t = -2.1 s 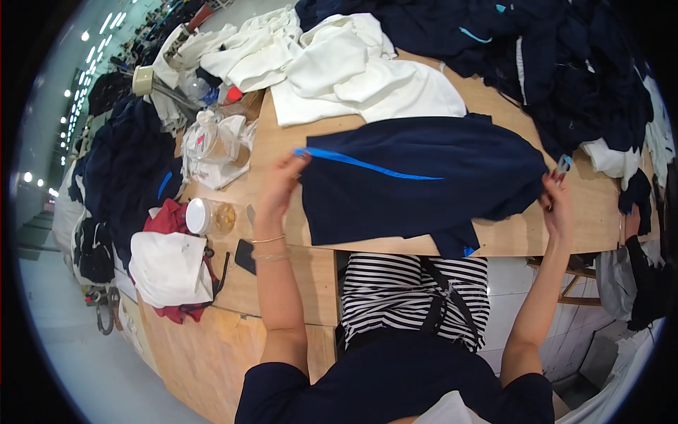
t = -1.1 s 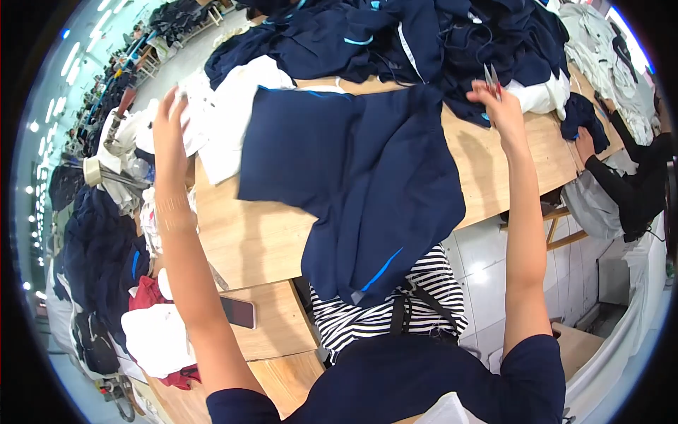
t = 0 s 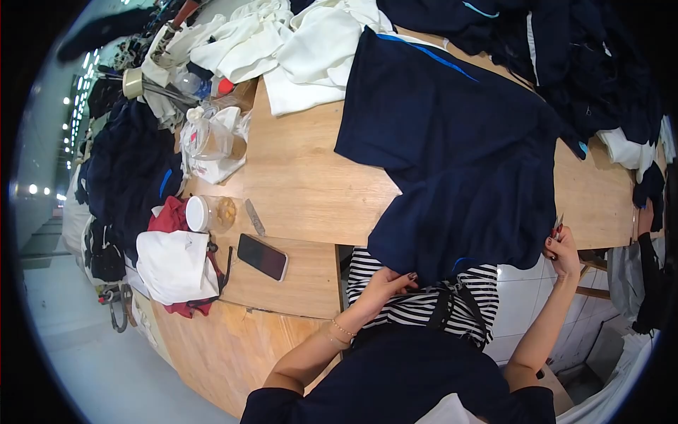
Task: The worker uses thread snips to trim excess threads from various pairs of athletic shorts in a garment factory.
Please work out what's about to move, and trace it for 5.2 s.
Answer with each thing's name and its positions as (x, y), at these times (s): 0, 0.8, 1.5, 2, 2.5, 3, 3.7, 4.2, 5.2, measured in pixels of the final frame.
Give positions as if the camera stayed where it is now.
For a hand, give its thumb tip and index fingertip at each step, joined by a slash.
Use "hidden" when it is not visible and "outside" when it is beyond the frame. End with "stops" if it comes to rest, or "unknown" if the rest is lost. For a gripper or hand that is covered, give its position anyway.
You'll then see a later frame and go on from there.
navy shorts with blue stripes: (458, 159) (451, 155) (467, 171) (466, 173) (464, 174) (464, 174) stops
red-handled thread snips: (556, 233) (518, 211) (448, 176) (447, 176) (449, 176) (445, 178) (450, 155) (471, 154) (448, 189)
left hand: (408, 276)/(412, 272) (348, 141)/(346, 142) (401, 166)/(398, 150) (404, 166)/(401, 151) (403, 164)/(400, 149) (403, 166)/(400, 151) (417, 210)/(435, 193) (427, 205)/(410, 184) (401, 169)/(421, 164)
right hand: (547, 236)/(551, 241) (503, 203)/(499, 196) (444, 188)/(458, 170) (443, 187)/(457, 171) (446, 187)/(460, 172) (441, 188)/(455, 173) (432, 167)/(443, 179) (452, 169)/(463, 179) (437, 190)/(438, 154)

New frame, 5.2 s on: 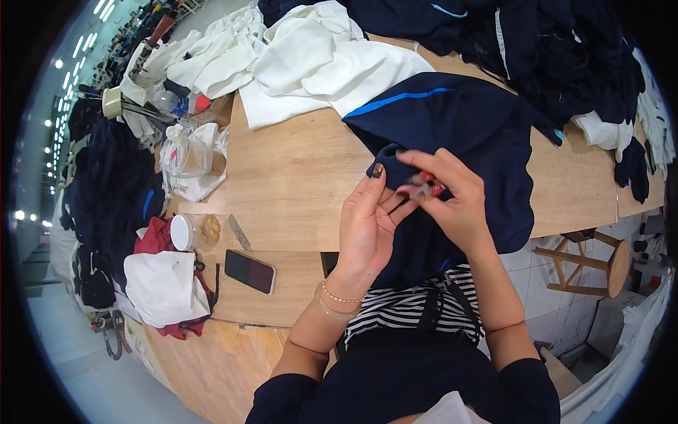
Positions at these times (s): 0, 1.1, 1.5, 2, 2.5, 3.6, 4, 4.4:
navy shorts with blue stripes: (445, 170) (450, 168) (450, 165) (433, 169) (436, 176) (417, 173) (412, 171) (410, 169)
red-handled thread snips: (424, 188) (452, 162) (457, 164) (529, 131) (558, 211) (537, 210) (526, 210) (529, 185)
left hand: (376, 172)/(395, 165) (383, 163)/(403, 156) (380, 161)/(399, 158) (323, 140)/(328, 123) (353, 288)/(355, 284) (495, 206)/(507, 186) (480, 175)/(480, 179) (481, 167)/(481, 171)
right hand: (413, 190)/(411, 154) (449, 172)/(459, 158) (447, 177)/(465, 157) (524, 146)/(531, 135) (547, 204)/(538, 202) (513, 212)/(519, 212) (505, 212)/(509, 212) (529, 187)/(536, 187)

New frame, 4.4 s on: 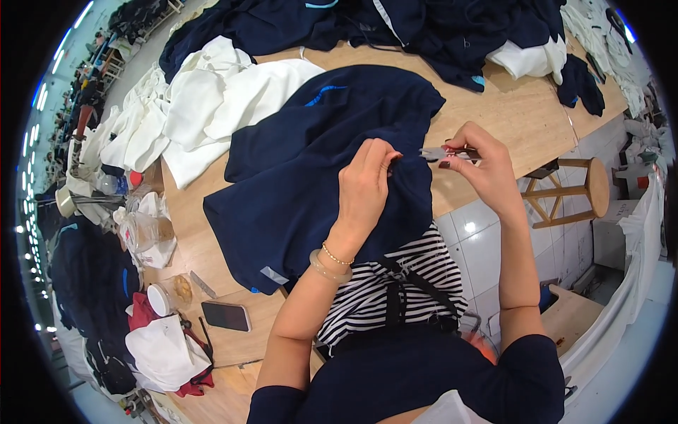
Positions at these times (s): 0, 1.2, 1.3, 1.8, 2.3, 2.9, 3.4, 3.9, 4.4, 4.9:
navy shorts with blue stripes: (331, 178) (332, 187) (332, 187) (334, 188) (339, 176) (322, 248) (342, 200) (340, 200) (339, 199) (347, 198)
red-handled thread snips: (447, 154) (519, 155) (501, 172) (444, 185) (482, 152) (601, 126) (433, 110) (431, 124) (431, 130) (438, 116)
left hand: (386, 155)/(389, 159) (186, 221)/(190, 213) (197, 260)/(199, 256) (221, 296)/(212, 287) (257, 266)/(262, 275) (127, 356)/(126, 337) (283, 197)/(274, 178) (389, 136)/(382, 120) (396, 131)/(397, 120) (311, 120)/(327, 131)
right hand: (446, 157)/(456, 153) (496, 155)/(491, 157) (487, 171)/(479, 174) (435, 196)/(432, 190) (474, 158)/(472, 146) (575, 121)/(571, 106) (412, 116)/(414, 118) (414, 127)/(410, 125) (416, 135)/(412, 128) (421, 119)/(413, 107)

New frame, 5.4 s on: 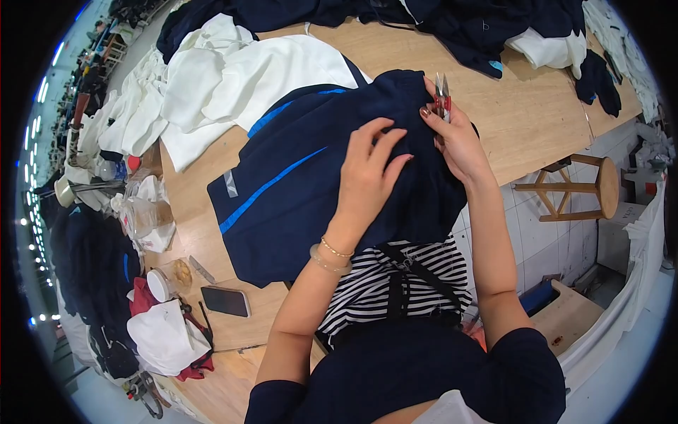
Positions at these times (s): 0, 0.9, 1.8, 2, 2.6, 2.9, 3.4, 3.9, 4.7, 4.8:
red-handled thread snips: (443, 101) (456, 111) (431, 132) (428, 133) (393, 145) (407, 135) (395, 149) (398, 153) (375, 167) (374, 168)
left hand: (404, 156)/(400, 133) (394, 139)/(402, 126) (391, 129)/(391, 122) (391, 129)/(393, 121) (346, 179)/(344, 168) (357, 185)/(355, 170) (349, 173)/(348, 166) stops
right hand: (424, 112)/(425, 83) (435, 124)/(429, 96) (425, 140)/(441, 133) (420, 142)/(438, 133) (406, 143)/(395, 145) (413, 125)/(402, 135) (391, 157)/(391, 140) (395, 162)/(399, 146) (376, 170)/(381, 161) (376, 171)/(381, 162)

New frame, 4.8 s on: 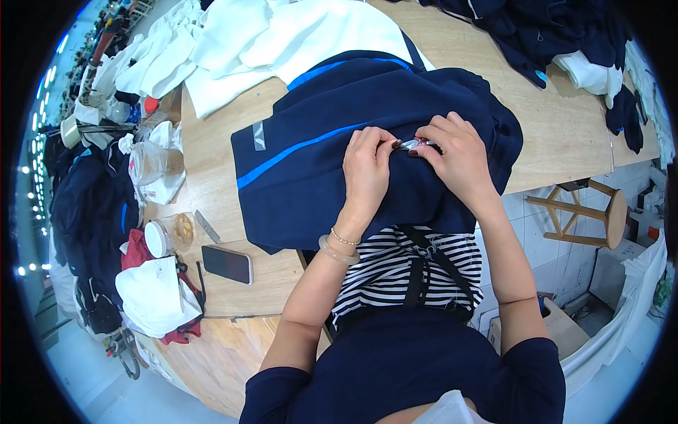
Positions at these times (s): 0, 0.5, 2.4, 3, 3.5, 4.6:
navy shorts with blue stripes: (373, 151) (371, 149) (388, 147) (380, 144) (378, 145) (387, 132)
red-handled thread snips: (417, 144) (414, 142) (515, 72) (506, 98) (493, 127) (409, 111)
left hand: (389, 140)/(390, 141) (390, 139)/(389, 142) (314, 184)/(305, 172) (315, 170)/(292, 135) (312, 131)/(321, 124) (305, 126)/(315, 124)
right hand: (419, 148)/(425, 140) (417, 148)/(424, 139) (486, 67)/(488, 70) (498, 147)/(490, 146) (474, 131)/(476, 110) (401, 128)/(409, 112)

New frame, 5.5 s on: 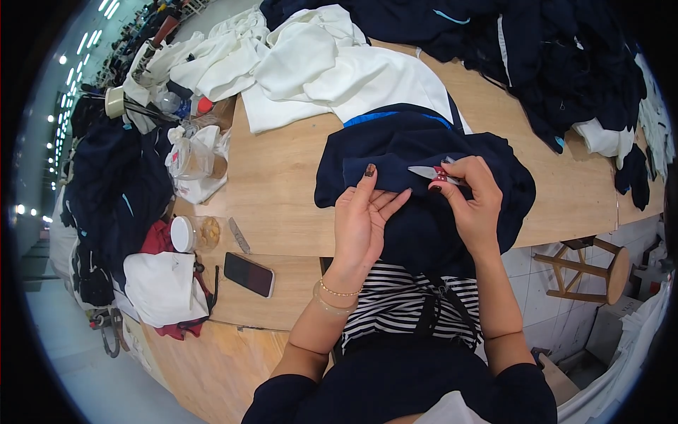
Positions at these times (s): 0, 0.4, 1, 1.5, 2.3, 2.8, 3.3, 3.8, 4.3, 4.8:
red-handled thread snips: (438, 175) (427, 180) (481, 214) (547, 169) (464, 208) (478, 171) (460, 180) (449, 167) (454, 185) (466, 181)
left hand: (368, 170)/(388, 173) (367, 169)/(391, 171) (330, 177)/(324, 156) (348, 151)/(358, 148) (395, 167)/(410, 165) (398, 167)/(414, 164) (391, 159)/(412, 153) (394, 161)/(415, 154) (401, 173)/(406, 154) (397, 171)/(395, 154)
right hand: (433, 185)/(446, 172) (428, 189)/(441, 175) (476, 208)/(486, 207) (530, 173)/(527, 167) (448, 181)/(454, 163) (451, 160)/(457, 156) (454, 188)/(463, 173) (444, 177)/(453, 162) (429, 188)/(435, 172) (461, 187)/(467, 179)

